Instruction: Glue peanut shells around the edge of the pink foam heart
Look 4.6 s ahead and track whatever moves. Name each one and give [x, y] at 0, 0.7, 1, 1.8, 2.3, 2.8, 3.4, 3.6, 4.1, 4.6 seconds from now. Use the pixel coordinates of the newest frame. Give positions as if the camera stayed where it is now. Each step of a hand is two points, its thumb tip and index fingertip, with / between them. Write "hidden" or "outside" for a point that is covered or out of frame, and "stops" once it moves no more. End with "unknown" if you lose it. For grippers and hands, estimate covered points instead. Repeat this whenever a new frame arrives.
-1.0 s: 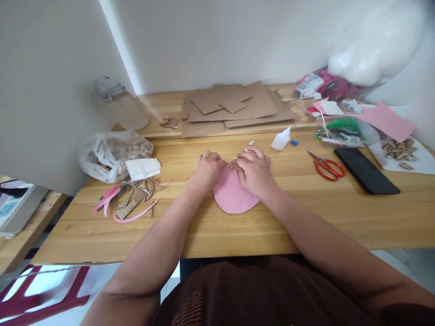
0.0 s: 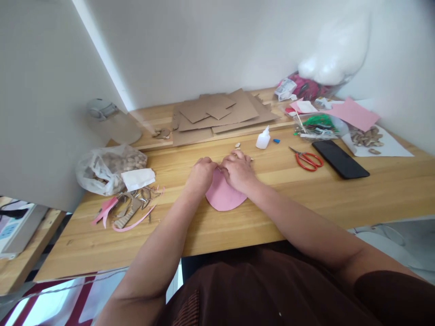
right hand: [222, 167]/[221, 171] [223, 168]/[219, 170] [224, 169]/[220, 170] [227, 170]/[221, 171] [227, 171]/[220, 170] [225, 172]/[221, 171] [231, 170]/[221, 166] [226, 172]/[221, 168] [223, 166]/[228, 175] [229, 163]/[227, 165]

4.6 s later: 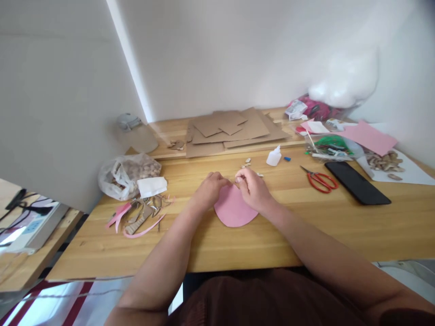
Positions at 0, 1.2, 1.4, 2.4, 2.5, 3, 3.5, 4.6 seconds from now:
left hand: [220, 185]/[231, 185] [220, 184]/[231, 184] [220, 184]/[230, 184] [221, 184]/[230, 183] [222, 183]/[229, 183] [220, 180]/[228, 179] [220, 180]/[228, 178] [218, 181]/[227, 172]
right hand: [240, 178]/[238, 180] [238, 186]/[235, 190] [238, 186]/[235, 190] [238, 186]/[234, 189] [238, 186]/[233, 188] [237, 184]/[235, 187] [237, 184]/[235, 186] [229, 186]/[224, 183]

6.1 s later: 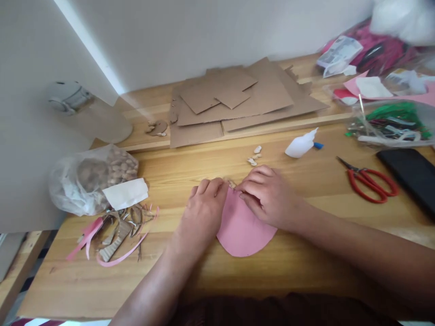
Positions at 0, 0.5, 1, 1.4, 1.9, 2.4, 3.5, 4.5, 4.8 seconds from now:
right hand: [242, 194]/[239, 196] [239, 183]/[237, 187] [239, 185]/[238, 189] [234, 185]/[234, 188] [235, 187]/[234, 188] [242, 184]/[234, 186] [241, 183]/[237, 187] [240, 187]/[240, 188] [239, 188]/[241, 190]

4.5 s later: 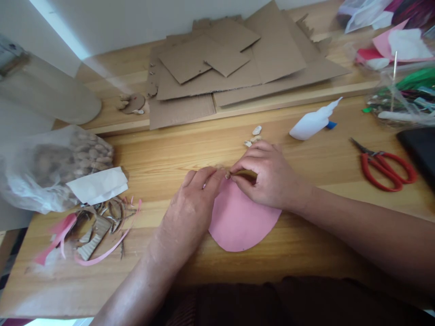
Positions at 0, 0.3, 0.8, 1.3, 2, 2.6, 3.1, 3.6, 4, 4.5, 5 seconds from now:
white paper tissue: [98, 186] [98, 186] [98, 186] [98, 186] [98, 186] [98, 186] [91, 190] [165, 168] [250, 213] [228, 224] [229, 223]
left hand: [215, 192]/[229, 173] [215, 192]/[230, 174] [214, 191]/[229, 176] [216, 186]/[230, 177] [211, 190]/[225, 175] [187, 159]/[196, 148] unknown
right hand: [235, 176]/[234, 178] [234, 178]/[236, 180] [237, 172]/[241, 176] [242, 192]/[260, 203] [303, 237]/[305, 248] [141, 238]/[131, 227] [101, 196]/[107, 190] [158, 170]/[169, 167] [255, 211]/[237, 206] [238, 218]/[219, 212] [242, 217]/[219, 214]

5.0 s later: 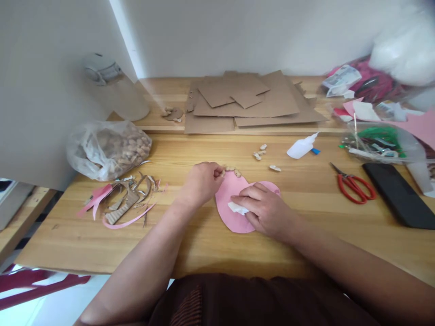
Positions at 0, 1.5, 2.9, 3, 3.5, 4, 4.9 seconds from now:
white paper tissue: [239, 207] [252, 204] [221, 279] [221, 278] [218, 270] [220, 269] hidden
left hand: [219, 178]/[223, 176] [225, 161]/[223, 157] [224, 159]/[224, 158] stops
right hand: [248, 206]/[230, 202] [256, 204]/[243, 201] [202, 273]/[219, 268] [203, 273]/[219, 268] [206, 264]/[211, 259] [211, 261]/[204, 259] unknown

